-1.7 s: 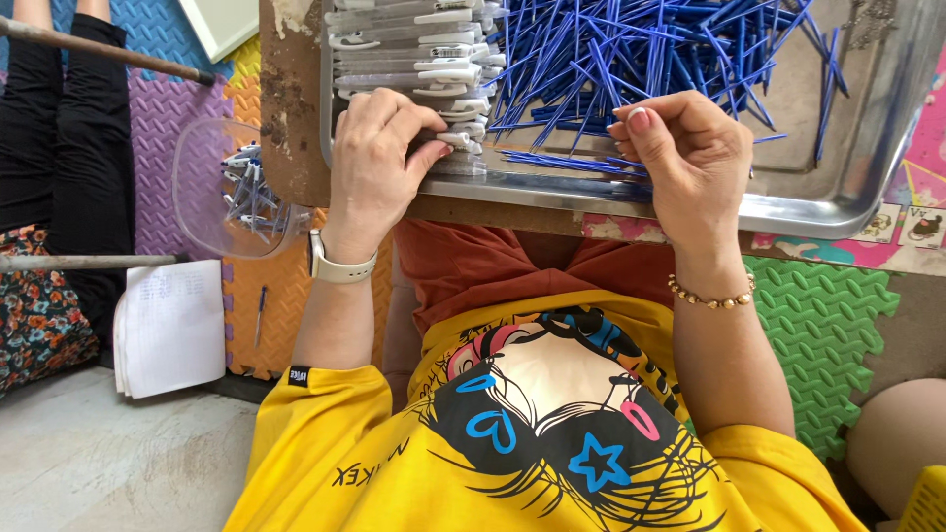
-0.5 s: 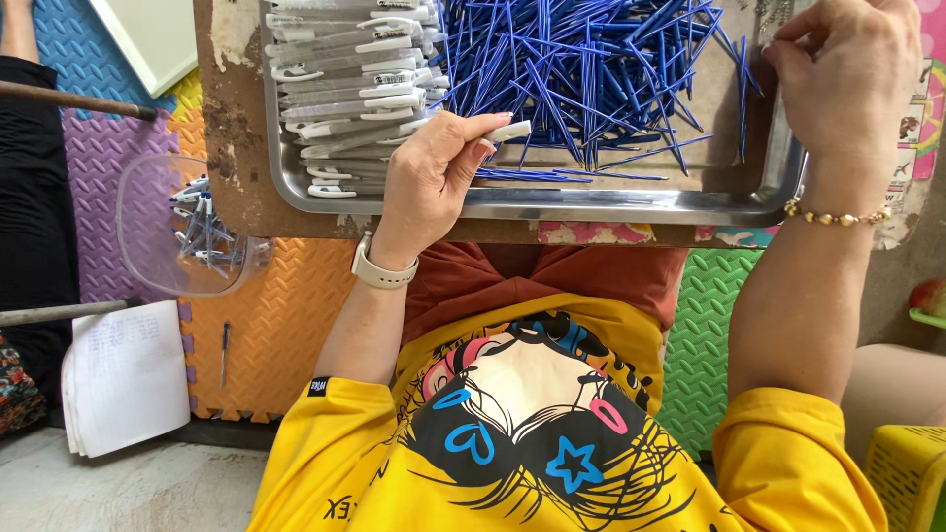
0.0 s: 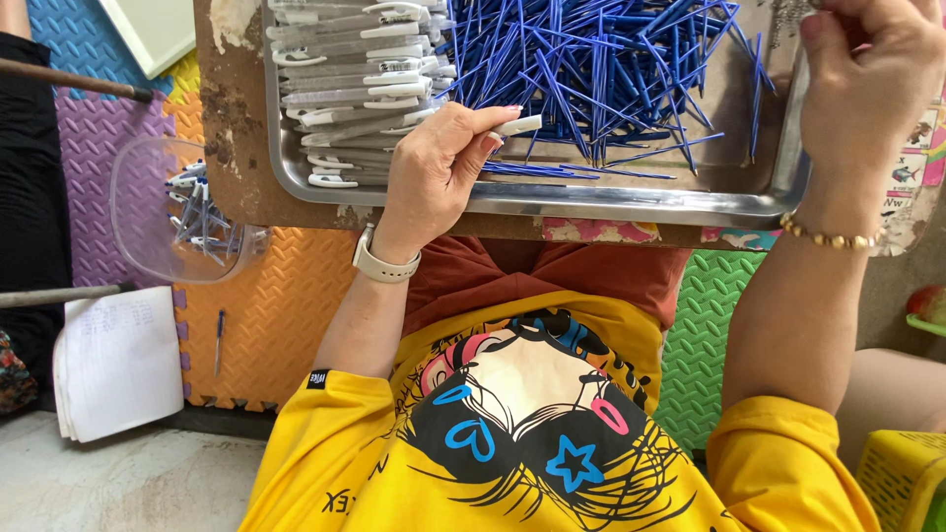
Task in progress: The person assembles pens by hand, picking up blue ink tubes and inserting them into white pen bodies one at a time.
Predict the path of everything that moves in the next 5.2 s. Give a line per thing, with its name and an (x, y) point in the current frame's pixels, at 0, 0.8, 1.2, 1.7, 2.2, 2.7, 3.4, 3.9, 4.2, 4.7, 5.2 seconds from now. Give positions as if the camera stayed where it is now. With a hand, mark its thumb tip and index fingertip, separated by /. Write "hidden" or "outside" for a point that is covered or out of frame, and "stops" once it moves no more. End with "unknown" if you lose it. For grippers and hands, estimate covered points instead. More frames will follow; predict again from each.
right hand: (813, 25)/(815, 10) (539, 130)/(545, 120) (611, 89)/(606, 81) (586, 107)/(589, 116) (616, 86)/(732, 37) (539, 132)/(535, 111) (656, 99)/(663, 103) (613, 142)/(610, 152) (605, 157)/(602, 162) (585, 118)/(596, 138) (550, 125)/(561, 147)

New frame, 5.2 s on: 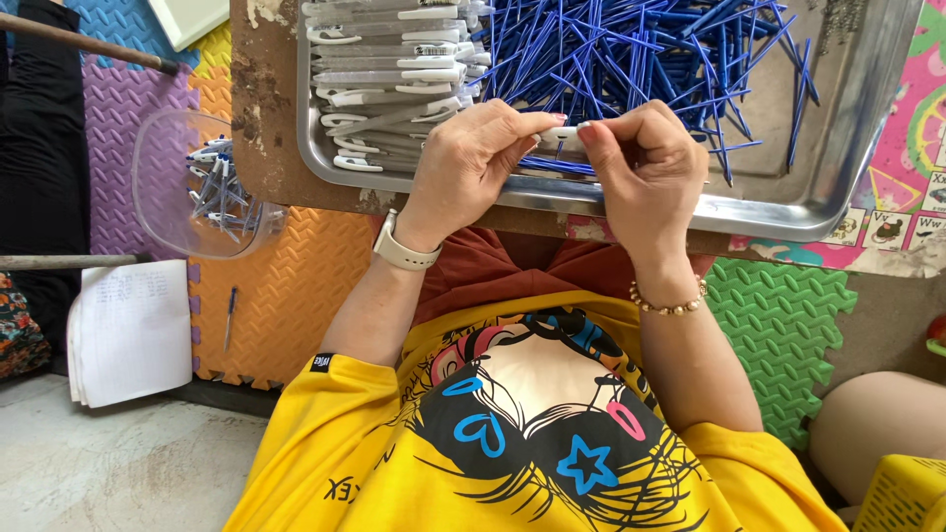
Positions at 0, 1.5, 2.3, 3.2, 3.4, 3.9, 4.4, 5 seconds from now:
left hand: (536, 136)/(560, 120) (275, 169)/(272, 149) (290, 130)/(301, 125) (517, 131)/(522, 120) (517, 127)/(522, 119) (524, 127)/(526, 119) (522, 123)/(529, 115) (522, 125)/(532, 113)
right hand: (585, 120)/(594, 144) (658, 116)/(651, 115) (635, 118)/(633, 119) (850, 62)/(846, 68) (826, 37)/(848, 46) (843, 34)/(878, 22) (626, 94)/(643, 71) (603, 96)/(618, 89)

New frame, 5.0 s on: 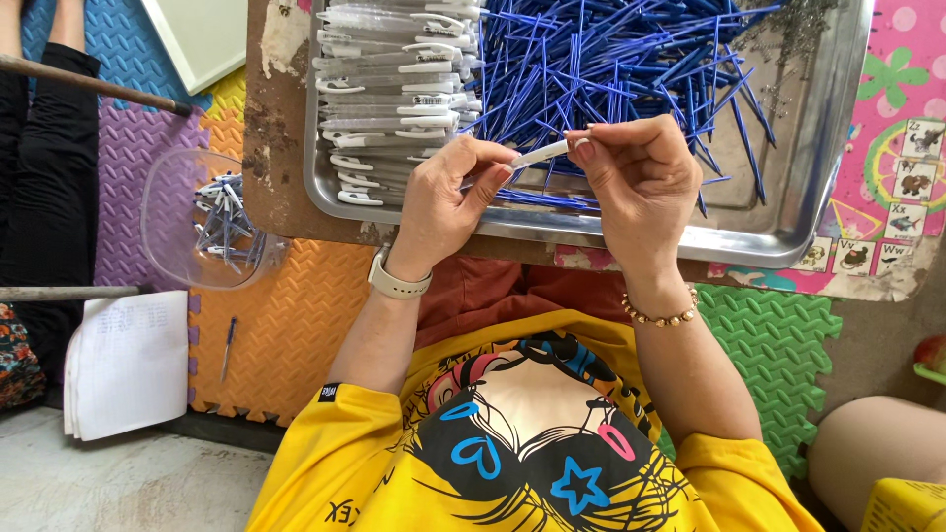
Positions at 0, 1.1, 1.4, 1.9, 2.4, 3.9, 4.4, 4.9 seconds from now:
white pen body: (516, 163) (509, 157) (512, 158) (514, 157) (512, 158) (503, 165) (497, 161) (505, 166)
thin blue ink tube: hidden hidden hidden hidden (644, 114) (611, 123) hidden hidden
dark blue pen plunger: hidden hidden hidden hidden (620, 106) (523, 110) (603, 82) (597, 144)
left hand: (508, 167)/(517, 157) (502, 170)/(509, 157) (503, 167)/(510, 157) (506, 169)/(513, 158) (506, 169)/(513, 157) (494, 169)/(506, 164) (486, 171)/(499, 160) (496, 173)/(506, 162)
right hand: (581, 142)/(594, 136) (614, 137)/(605, 104) (610, 151)/(611, 141) (571, 144)/(597, 135) (602, 136)/(607, 98) (540, 109)/(535, 87) (644, 84)/(651, 55) (620, 139)/(626, 130)

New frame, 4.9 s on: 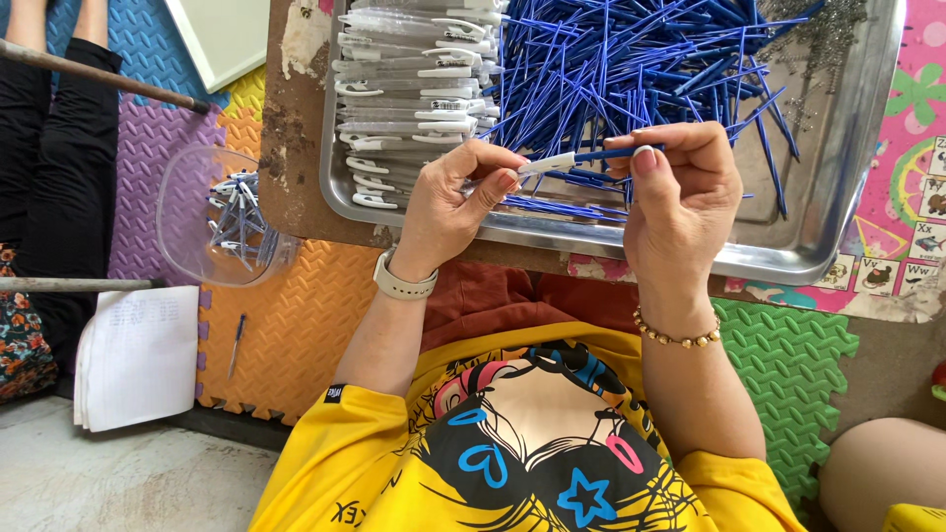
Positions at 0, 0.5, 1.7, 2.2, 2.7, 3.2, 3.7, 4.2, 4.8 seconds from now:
white pen body: (522, 171) (526, 171) (536, 169) (545, 170) stops
dark blue pen plunger: (616, 152) (608, 150) (595, 154) hidden hidden hidden (594, 154) hidden hidden
left hand: (513, 179)/(522, 168) (520, 177)/(527, 164) (526, 170)/(533, 167) (533, 175)/(542, 169) (537, 185)/(547, 170) (537, 191)/(546, 176) (536, 186)/(545, 169) (539, 189)/(548, 171) (527, 180)/(538, 166)
right hand: (641, 148)/(647, 138) (640, 144)/(642, 136) (615, 145)/(616, 145) (596, 146)/(600, 151) (604, 146)/(600, 150) (593, 155)/(600, 165) (602, 155)/(593, 142) (594, 153)/(602, 157) (603, 156)/(611, 159)

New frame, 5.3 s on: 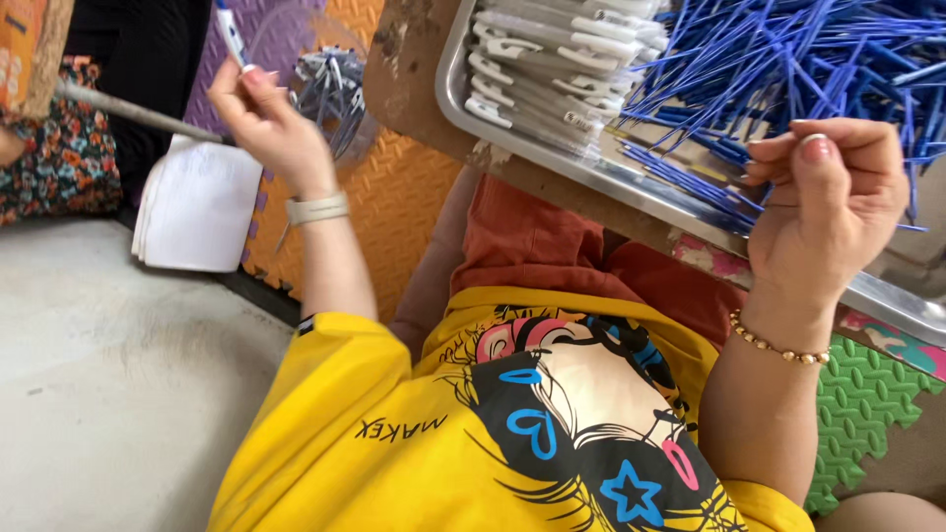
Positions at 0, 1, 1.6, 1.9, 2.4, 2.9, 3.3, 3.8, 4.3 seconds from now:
white pen body: hidden hidden (707, 135) (702, 133) (698, 155) (662, 89) (681, 124) stops
left hand: (246, 79)/(241, 62) (631, 42)/(608, 46) (708, 140)/(744, 122) (703, 135)/(733, 122) (698, 160)/(721, 149) (672, 102)/(700, 68) (685, 139)/(717, 106) (695, 143)/(725, 119) (694, 139)/(722, 115)
right hand: (809, 134)/(805, 135) (804, 141)/(797, 137) outside outside outside outside outside (778, 130)/(803, 123) (753, 133)/(771, 122)

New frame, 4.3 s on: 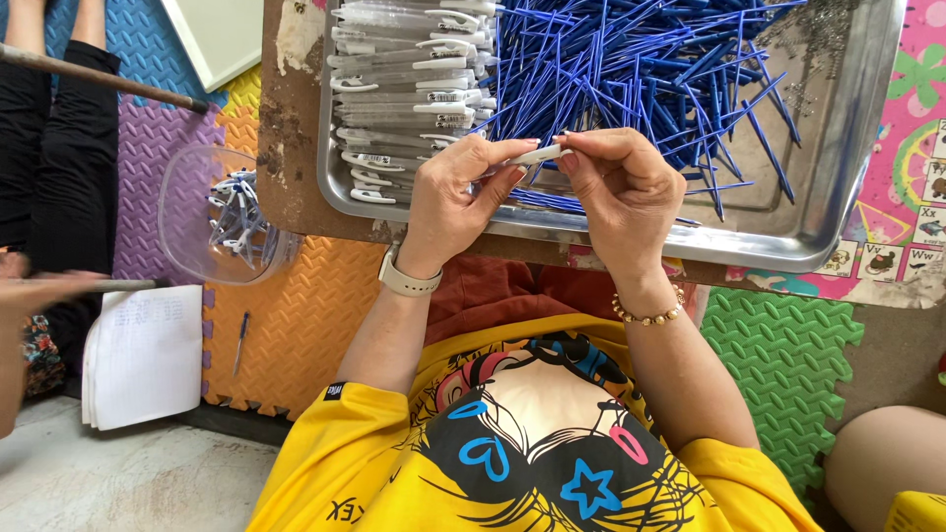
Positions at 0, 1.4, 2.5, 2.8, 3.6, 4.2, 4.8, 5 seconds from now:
thin blue ink tube: hidden hidden (622, 88) (602, 93) hidden hidden hidden hidden
left hand: (523, 169)/(533, 146) (505, 163)/(515, 132) (513, 167)/(522, 140) (515, 167)/(522, 140) (515, 167)/(522, 139) (516, 168)/(524, 140) (526, 173)/(535, 146) (527, 173)/(536, 147)
right hand: (562, 153)/(570, 141) (576, 127)/(581, 126) (619, 86)/(710, 28) (600, 93)/(710, 26) (590, 165)/(596, 159) (594, 139)/(609, 91) (606, 132)/(635, 110) (600, 137)/(629, 115)

